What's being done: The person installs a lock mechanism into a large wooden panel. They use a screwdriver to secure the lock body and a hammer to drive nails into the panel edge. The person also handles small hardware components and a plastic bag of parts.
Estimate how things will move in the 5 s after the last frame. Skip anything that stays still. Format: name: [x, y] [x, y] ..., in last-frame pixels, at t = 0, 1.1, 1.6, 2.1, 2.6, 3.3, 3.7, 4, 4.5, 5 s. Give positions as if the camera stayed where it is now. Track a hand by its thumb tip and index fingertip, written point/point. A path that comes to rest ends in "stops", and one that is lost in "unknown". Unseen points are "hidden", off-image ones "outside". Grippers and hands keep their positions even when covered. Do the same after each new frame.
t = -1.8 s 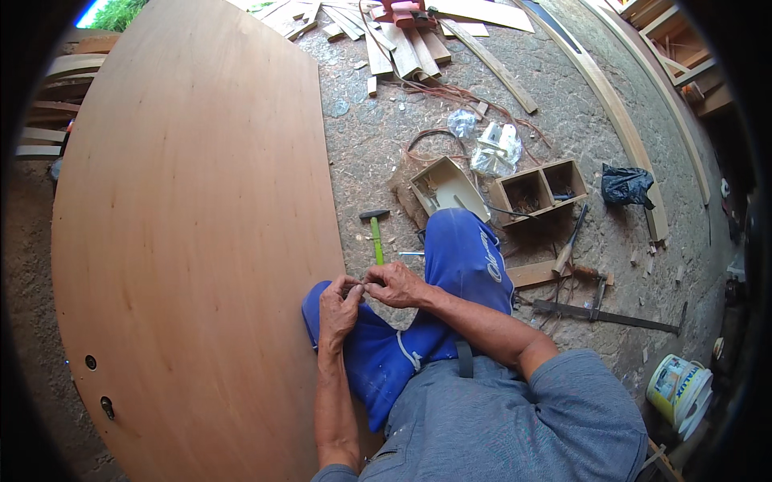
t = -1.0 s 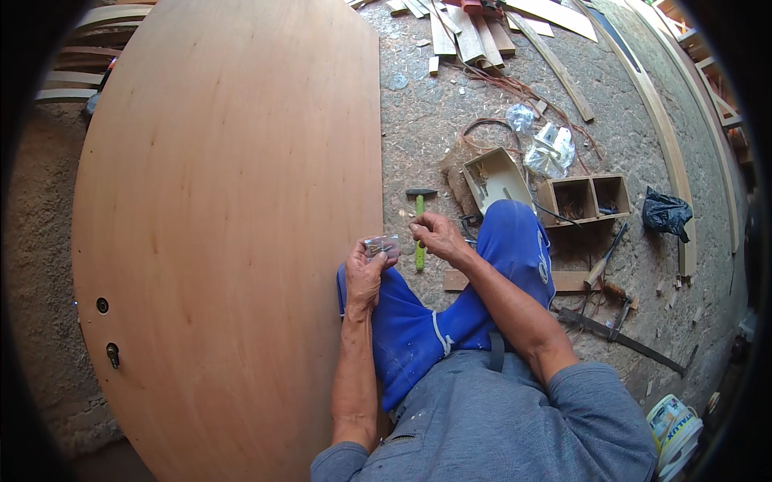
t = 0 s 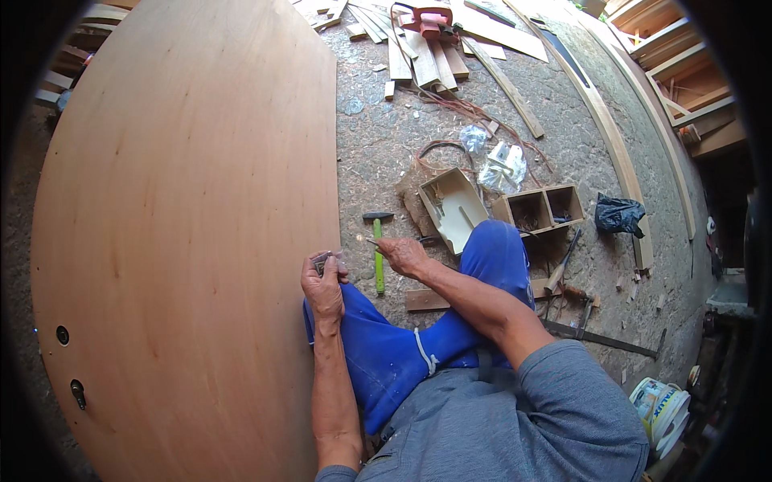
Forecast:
screwdriver with red and yellow handle: [398, 249] [414, 244] [402, 262] [398, 262] [394, 254] [430, 235] [433, 236] [435, 235] [408, 256] [403, 266]
small clear plastic bag of hardware: [328, 263] [341, 260] [337, 257] [346, 258] [350, 246] [385, 239] [385, 238] [382, 239] [386, 234] [376, 240]
left hand: [333, 256]/[330, 253] [342, 254]/[343, 251] [342, 245]/[344, 247] [334, 241]/[338, 245] [336, 233]/[342, 234] [379, 236]/[377, 236] [382, 237]/[378, 238] [380, 238]/[372, 248] stops
right hand: [382, 254]/[377, 243] [361, 225]/[361, 230] [352, 251]/[358, 252] [353, 262]/[359, 257] [379, 252]/[379, 258] [394, 221]/[383, 227] [395, 219]/[382, 226] [389, 222]/[383, 227] [391, 220]/[384, 228] [384, 227]/[383, 232]

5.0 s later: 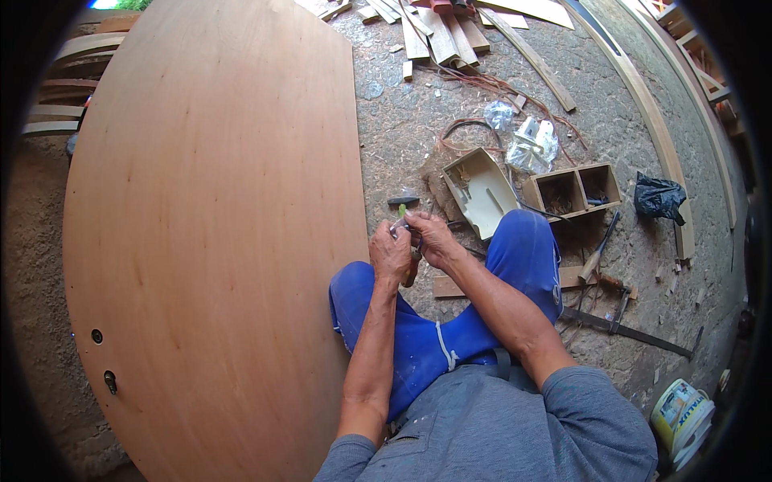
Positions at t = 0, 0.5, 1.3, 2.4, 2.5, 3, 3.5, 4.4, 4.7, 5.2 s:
green-handled hammer: [403, 208] [403, 208] [403, 208] [403, 208] [403, 208] [403, 208] [403, 208] [403, 208] [403, 208] [386, 223]
screwdriver with red and yellow handle: [415, 257] [417, 256] [440, 237] [490, 223] [490, 224] [487, 222] [477, 231] [430, 255] [443, 298] [443, 298]
small clear plastic bag of hardware: [401, 225] [398, 224] [399, 227] [479, 208] [480, 209] [445, 211] [431, 218] hidden hidden hidden
left hand: [402, 226]/[397, 232] [394, 223]/[395, 226] [396, 219]/[401, 229] [479, 206]/[480, 201] [477, 204]/[475, 201] [454, 208]/[452, 206] [443, 215]/[441, 213] [378, 226]/[383, 224] [317, 242]/[323, 240] [336, 262]/[336, 249]
right hand: [407, 212]/[407, 217] [404, 219]/[404, 221] [435, 204]/[433, 199] [501, 188]/[476, 193] [502, 189]/[477, 194] [497, 196]/[495, 193] [494, 195]/[489, 195] [405, 208]/[400, 209] [410, 252]/[424, 243] [411, 249]/[413, 222]

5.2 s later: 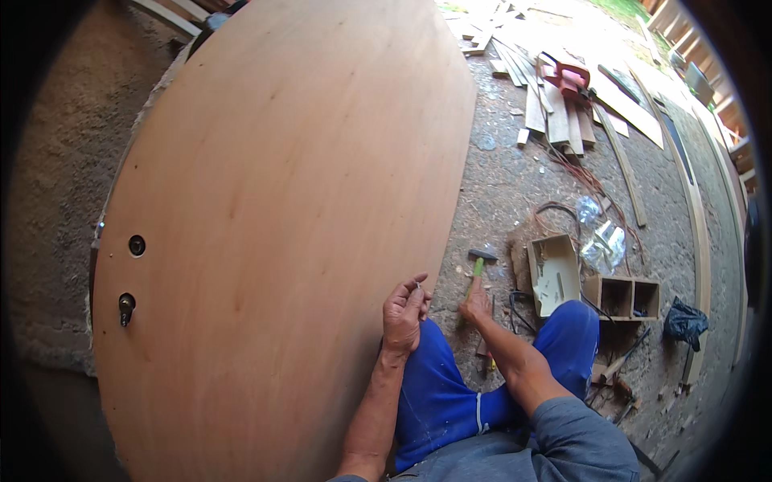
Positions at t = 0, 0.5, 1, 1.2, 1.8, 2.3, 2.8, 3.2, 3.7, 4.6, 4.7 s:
large wooden door panel: [283, 235] [283, 235] [283, 235] [283, 235] [295, 148] [354, 111] [426, 115] [430, 126] [419, 106] [430, 104] [432, 98]
green-handled hammer: [478, 272] [434, 258] hidden hidden hidden hidden hidden hidden hidden hidden hidden
left hand: [422, 289]/[425, 277] [417, 321]/[420, 321] [304, 399]/[317, 411] [237, 388]/[262, 399] [187, 286]/[183, 289] [215, 329]/[222, 331] [318, 366]/[299, 288] [380, 310]/[349, 256] [398, 303]/[360, 265] [374, 301]/[361, 284] [370, 303]/[360, 281]
right hand: [465, 302]/[476, 278] [428, 292]/[427, 295] [334, 416]/[346, 398] [228, 420]/[257, 413] [202, 427]/[245, 439] [245, 311]/[310, 294] [367, 286]/[409, 279] [398, 261]/[417, 268] [412, 276]/[439, 288] [554, 426]/[592, 232] unknown

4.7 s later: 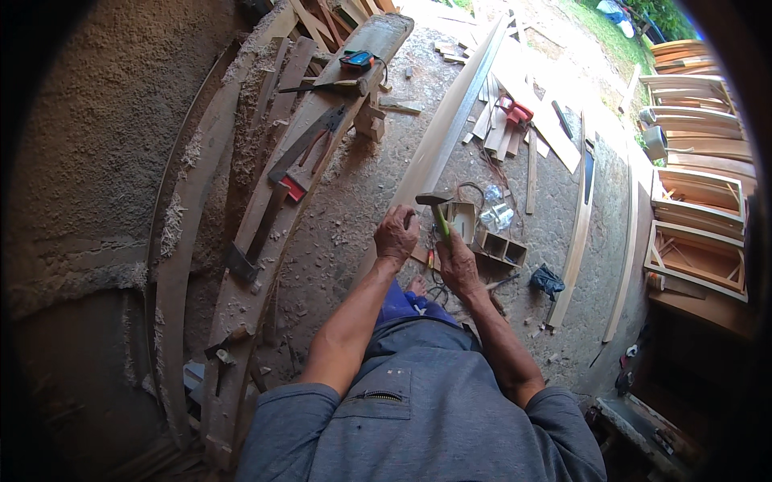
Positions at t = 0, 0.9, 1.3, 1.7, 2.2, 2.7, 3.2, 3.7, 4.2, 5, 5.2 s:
green-handled hammer: [440, 222] [439, 220] [434, 223] [437, 220] [434, 221] [444, 228] [458, 231] [424, 219] [424, 214] [425, 220] [430, 225]
left hand: [414, 217]/[411, 213] [415, 218]/[408, 208] [414, 221]/[406, 205] [409, 221]/[408, 208] [409, 218]/[409, 210] [401, 218]/[396, 202] [393, 212]/[393, 200] [392, 212]/[393, 204] stops
right hand: [441, 243]/[447, 218] [449, 254]/[445, 222] [446, 253]/[442, 224] [445, 253]/[443, 222] [443, 254]/[441, 224] [450, 258]/[450, 230] [448, 254]/[457, 229] [436, 250]/[432, 218] [439, 249]/[436, 214] [440, 257]/[436, 224] [443, 262]/[440, 228]

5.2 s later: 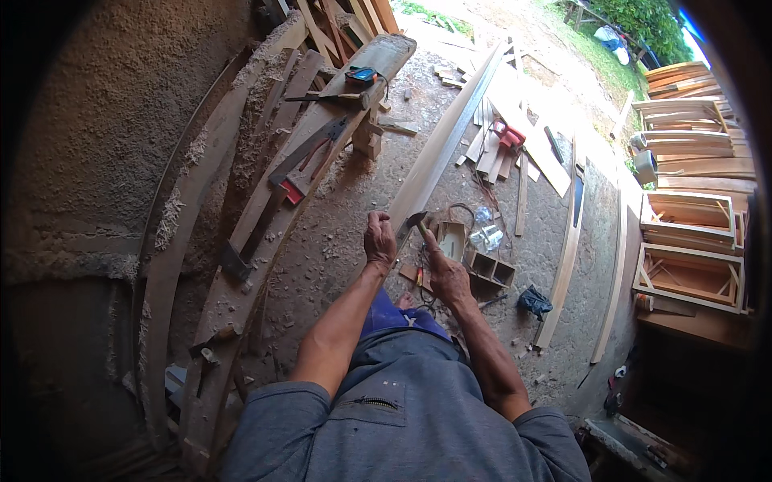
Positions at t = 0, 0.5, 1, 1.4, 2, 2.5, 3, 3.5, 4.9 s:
large wooden door panel: [422, 175] [416, 188] [416, 196] [408, 205] [405, 205] [404, 204] [409, 202] [412, 201] [405, 198]
green-handled hammer: [422, 230] [417, 241] [424, 242] [416, 247] [413, 246] [412, 245] [410, 245] [402, 274] [401, 266]
left hand: [383, 212]/[384, 210] [391, 246]/[394, 231] [386, 267]/[382, 252] [388, 268]/[385, 253] [385, 267]/[382, 253] [388, 266]/[386, 256] [388, 266]/[388, 261] [388, 266]/[385, 261] [379, 280]/[364, 253]
right hand: [434, 268]/[432, 233] [399, 256]/[398, 251] [406, 257]/[405, 252] [396, 266]/[397, 262] [394, 265]/[394, 264] [392, 266]/[394, 265] [400, 262]/[407, 254] [422, 301]/[408, 271] [418, 296]/[410, 267]

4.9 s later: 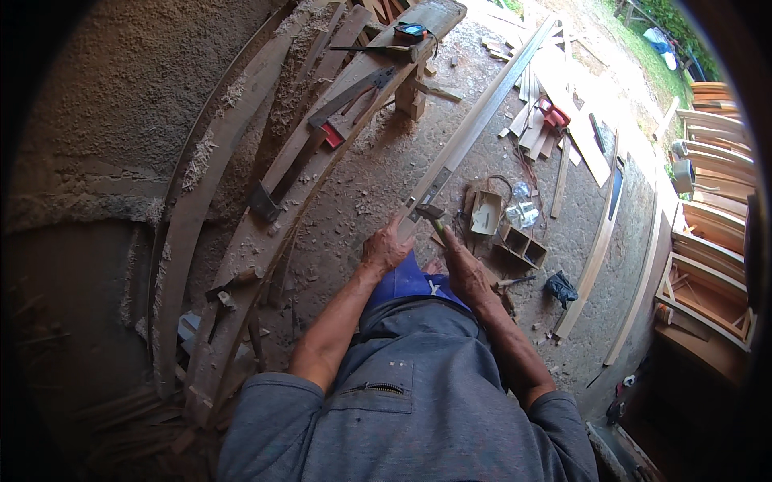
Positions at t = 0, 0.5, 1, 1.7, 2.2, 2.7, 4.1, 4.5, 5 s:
large wooden door panel: [449, 159] [451, 161] [449, 160] [449, 161] [447, 161] [446, 161] [378, 127] [410, 162] [474, 155]
green-handled hammer: [438, 225] [456, 232] [432, 221] [428, 226] [434, 233] [437, 228] [405, 238] [405, 238] hidden
screwdriver with red and yellow handle: [458, 236] [458, 236] [458, 236] [458, 236] [458, 236] [458, 236] [448, 245] [453, 246] [525, 227]
left hand: [412, 240]/[400, 211] [412, 238]/[402, 217] [413, 233]/[401, 209] [411, 232]/[400, 207] [414, 240]/[403, 221] [415, 239]/[403, 222] [349, 250]/[355, 206] [392, 241]/[386, 204] [443, 244]/[434, 213]
right hand: [451, 261]/[448, 227] [453, 260]/[454, 225] [452, 247]/[447, 207] [448, 258]/[439, 217] [445, 262]/[436, 227] [450, 257]/[440, 224] [433, 256]/[440, 248] [446, 252]/[448, 251] [537, 258]/[537, 235]

